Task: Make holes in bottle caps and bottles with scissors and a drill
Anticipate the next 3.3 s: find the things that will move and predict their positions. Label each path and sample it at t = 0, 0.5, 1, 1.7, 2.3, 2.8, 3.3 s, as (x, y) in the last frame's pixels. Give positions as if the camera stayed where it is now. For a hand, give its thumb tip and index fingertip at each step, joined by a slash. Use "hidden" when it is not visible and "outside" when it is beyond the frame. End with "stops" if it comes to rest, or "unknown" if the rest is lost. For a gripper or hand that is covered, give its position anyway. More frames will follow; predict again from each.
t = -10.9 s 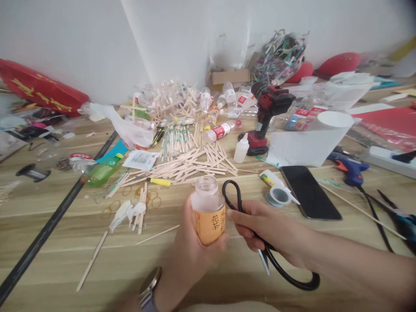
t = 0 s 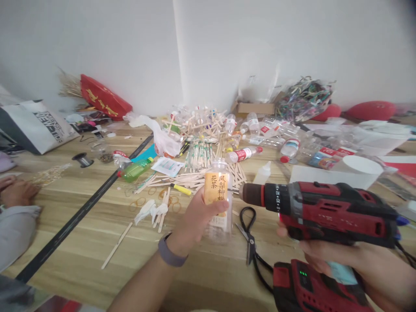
clear plastic bottle with orange label: (218, 202) (214, 197) (221, 200) (221, 198) (209, 197) (212, 200) (213, 201)
red and black cordless drill: (322, 238) (328, 240) (325, 241) (323, 240) hidden hidden (349, 255)
left hand: (230, 202)/(224, 194) (226, 200)/(219, 191) (236, 204)/(226, 192) (234, 202)/(223, 189) (214, 192)/(208, 188) (220, 195)/(217, 194) (224, 199)/(219, 192)
right hand: (296, 239)/(308, 250) (298, 241)/(297, 238) (300, 248)/(325, 266) (298, 247)/(300, 249) unknown

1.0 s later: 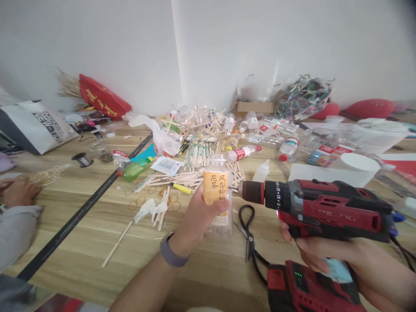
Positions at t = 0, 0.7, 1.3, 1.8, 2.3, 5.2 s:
clear plastic bottle with orange label: (218, 198) (218, 196) (206, 195) (209, 197) stops
red and black cordless drill: (318, 236) (316, 234) hidden hidden (340, 247) hidden
left hand: (233, 200)/(223, 189) (231, 199)/(220, 187) (211, 189)/(206, 186) (217, 192)/(214, 192) (220, 196)/(216, 189) (221, 197)/(212, 188)
right hand: (294, 243)/(319, 260) (292, 241)/(295, 243) unknown

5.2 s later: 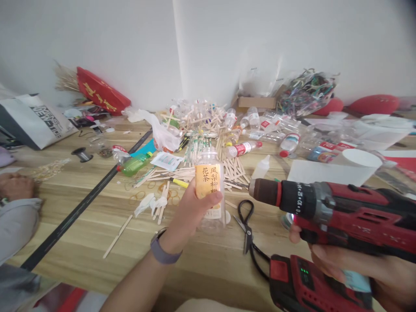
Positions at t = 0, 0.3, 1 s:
clear plastic bottle with orange label: (210, 192) (210, 192) (209, 208)
red and black cordless drill: hidden (334, 240) (315, 242)
left hand: (222, 191)/(214, 182) (222, 194)/(213, 182) (223, 206)/(213, 195)

